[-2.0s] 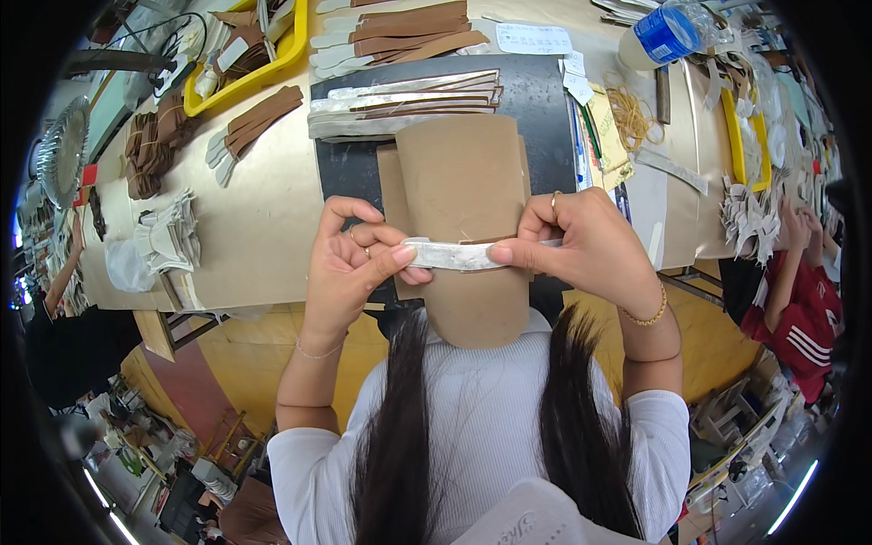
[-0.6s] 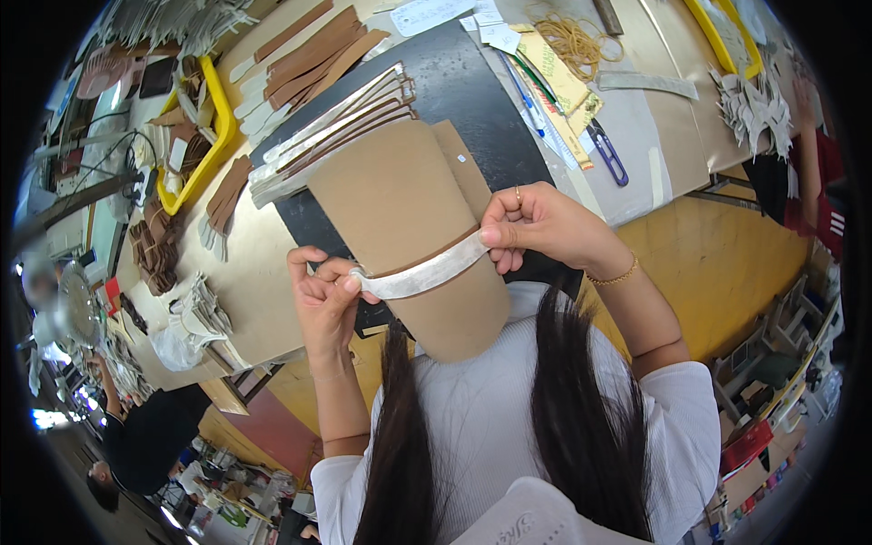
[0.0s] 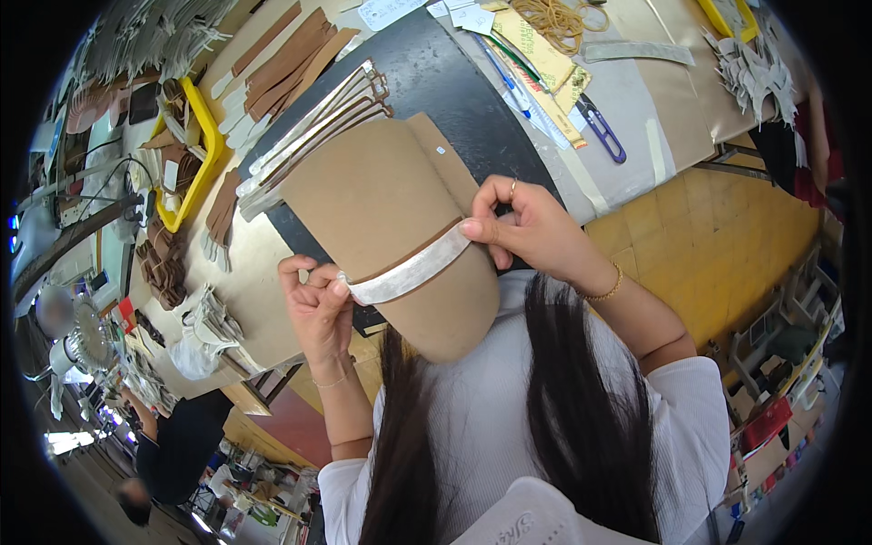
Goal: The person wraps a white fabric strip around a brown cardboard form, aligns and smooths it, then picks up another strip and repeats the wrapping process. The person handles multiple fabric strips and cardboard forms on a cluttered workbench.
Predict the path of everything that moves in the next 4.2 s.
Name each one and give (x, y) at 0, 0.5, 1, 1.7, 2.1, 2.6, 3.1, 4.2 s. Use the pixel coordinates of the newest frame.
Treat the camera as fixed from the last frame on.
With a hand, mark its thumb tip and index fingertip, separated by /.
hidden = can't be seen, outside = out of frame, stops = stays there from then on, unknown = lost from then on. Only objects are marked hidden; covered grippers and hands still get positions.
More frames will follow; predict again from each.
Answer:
white fabric strip: (411, 274) (397, 242) (394, 262) (413, 257) (432, 287) (333, 215) (244, 149) (301, 135)
brown strip with grey tab: (409, 256) (392, 257) (377, 257) (402, 245) (430, 278) (394, 306) hidden hidden
left hand: (338, 283)/(305, 259) (332, 291)/(301, 275) (342, 286)/(309, 268) (347, 281)/(317, 264) (327, 313)/(306, 287) (299, 410)/(297, 404) (185, 236)/(181, 214) (231, 242)/(223, 242)
right hand: (466, 222)/(473, 226) (407, 375)/(330, 329) (439, 354)/(391, 248) (482, 228)/(465, 167) (535, 204)/(511, 175) (555, 271)/(559, 276) (336, 57)/(335, 46) (636, 72)/(637, 67)

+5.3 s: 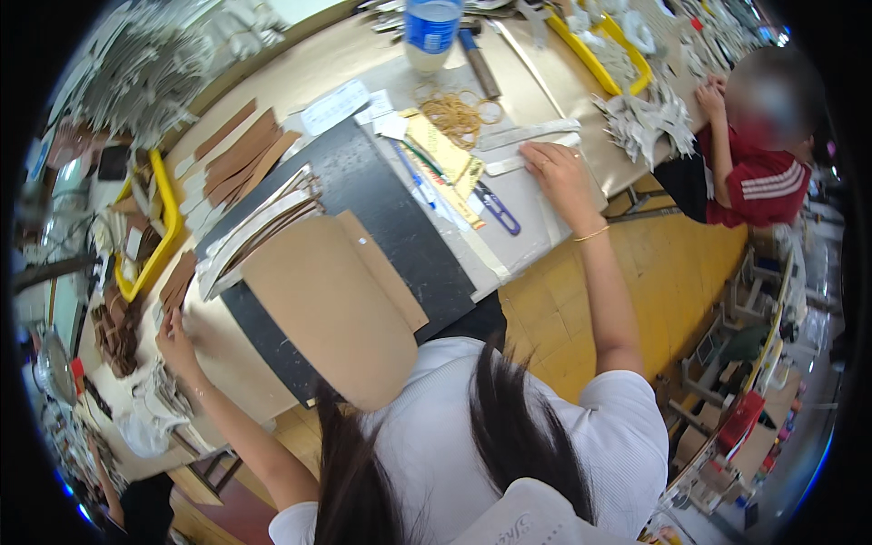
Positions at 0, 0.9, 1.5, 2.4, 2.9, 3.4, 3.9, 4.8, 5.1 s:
brown strip with grey tab: hidden (177, 280) (108, 327) (345, 343) (345, 338) (326, 332) (335, 332) stops
white fabric strip: hidden (526, 149) (605, 110) (601, 180) (585, 184) (560, 187) (471, 173) (203, 171) (201, 177)
left hand: (175, 310)/(170, 314) (163, 301)/(157, 310) (110, 441)/(86, 423) (291, 365)/(284, 348) (286, 360)/(280, 344) (258, 360)/(253, 343) (288, 341)/(287, 303) (246, 229)/(249, 199) (252, 235)/(249, 198)
right hand: (536, 165)/(529, 151) (553, 150)/(560, 146) (620, 111)/(618, 92) (631, 135)/(636, 155) (605, 128)/(621, 153) (569, 130)/(590, 155) (477, 145)/(462, 147) (293, 203)/(272, 194) (290, 204)/(275, 189)

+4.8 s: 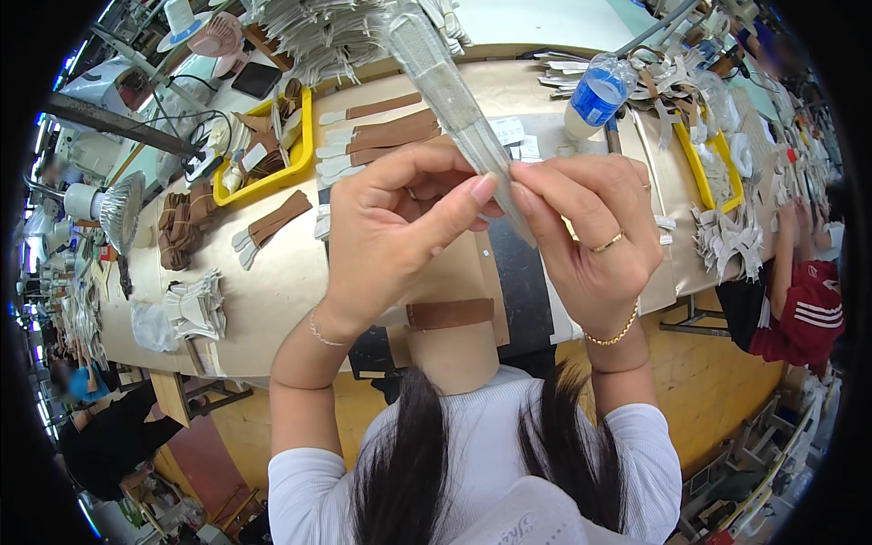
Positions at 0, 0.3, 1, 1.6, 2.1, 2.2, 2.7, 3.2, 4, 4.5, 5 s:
white fabric strip: (466, 125) (458, 128) (461, 140) (460, 134) (453, 137) (465, 150) (456, 139) (475, 188) (473, 213) (424, 213) (390, 269)
left hand: (486, 184)/(485, 166) (487, 191)/(483, 165) (480, 182)/(476, 180) (473, 183)/(469, 179) (474, 167)/(437, 135) (471, 168)/(423, 126) (456, 185)/(404, 129) (458, 195)/(462, 139) (450, 189)/(467, 158) (411, 263)/(406, 193) (380, 270)/(297, 218)
right hand: (519, 187)/(529, 172) (512, 187)/(524, 170) (521, 177)/(526, 166) (523, 172)/(526, 169) (515, 180)/(525, 173) (503, 179)/(517, 175) (487, 181)/(498, 165) (497, 198)/(506, 185) (517, 221)/(513, 231) (513, 251)/(494, 255) (444, 263)/(445, 261)

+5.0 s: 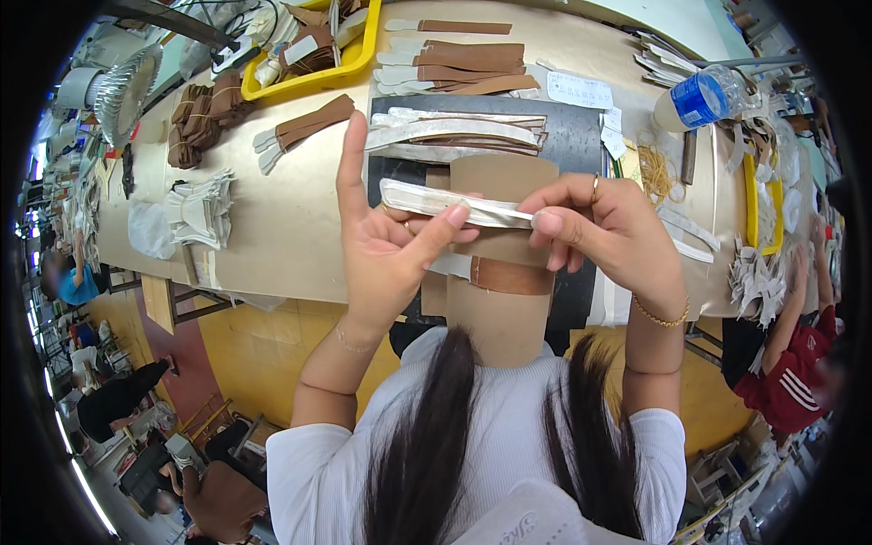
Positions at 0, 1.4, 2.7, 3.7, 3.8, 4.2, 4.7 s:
white fabric strip: (466, 210) (475, 218) (486, 227) (476, 225) (477, 226) (485, 229) (487, 231)
left hand: (452, 208)/(355, 121) (464, 212)/(407, 144) (447, 212)/(407, 153) (447, 217)/(415, 164) stops
right hand: (533, 221)/(527, 217) (518, 217)/(543, 224) (551, 224)/(567, 234) (560, 218)/(574, 230) (564, 222)/(577, 231) (557, 221)/(572, 232) (550, 223)/(569, 228)

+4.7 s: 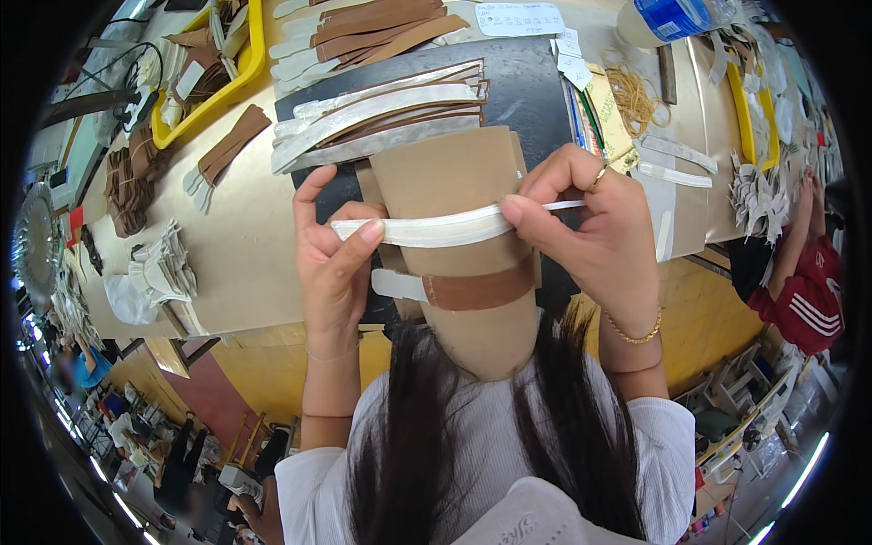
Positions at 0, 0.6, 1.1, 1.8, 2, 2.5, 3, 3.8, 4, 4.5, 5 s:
white fabric strip: (433, 232) (434, 231) (433, 229) (430, 227) (452, 220) (419, 252) (430, 271) (457, 280) (481, 271) (458, 275) (461, 269)
left hand: (379, 229)/(332, 169) (376, 228)/(329, 169) (365, 227)/(320, 172) (362, 230)/(320, 172) (366, 232)/(324, 176) (392, 255)/(353, 195) (448, 254)/(443, 252) (472, 260)/(473, 264) (477, 271)/(466, 279) (462, 261)/(468, 262) (440, 273)/(448, 249)
right hand: (509, 206)/(535, 206) (519, 195)/(526, 203) (516, 187)/(519, 200) (509, 183)/(513, 191) (546, 160)/(549, 158) (493, 250)/(497, 234) (490, 244)/(500, 227) (498, 250)/(513, 246) (503, 247)/(511, 252) (510, 260)/(504, 255) (506, 279)/(514, 256)

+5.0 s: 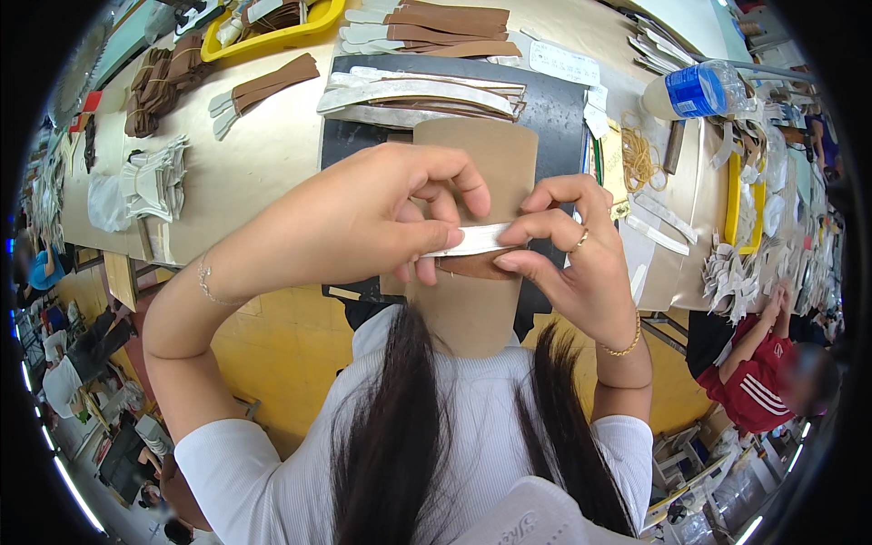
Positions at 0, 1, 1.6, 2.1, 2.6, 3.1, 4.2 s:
white fabric strip: (470, 240) (467, 253) (480, 244) (481, 230) (463, 217) stops
left hand: (457, 233)/(465, 218) (476, 244)/(485, 246) (474, 261)/(503, 230) (455, 255)/(482, 224) (444, 242)/(474, 181) (421, 250)/(438, 178) (401, 243)/(412, 184)
right hand: (504, 263)/(518, 242) (518, 276)/(523, 263) (523, 272)/(546, 250) (580, 282)/(611, 259) (590, 241)/(588, 232) (550, 215)/(564, 226) (528, 216)/(537, 217)

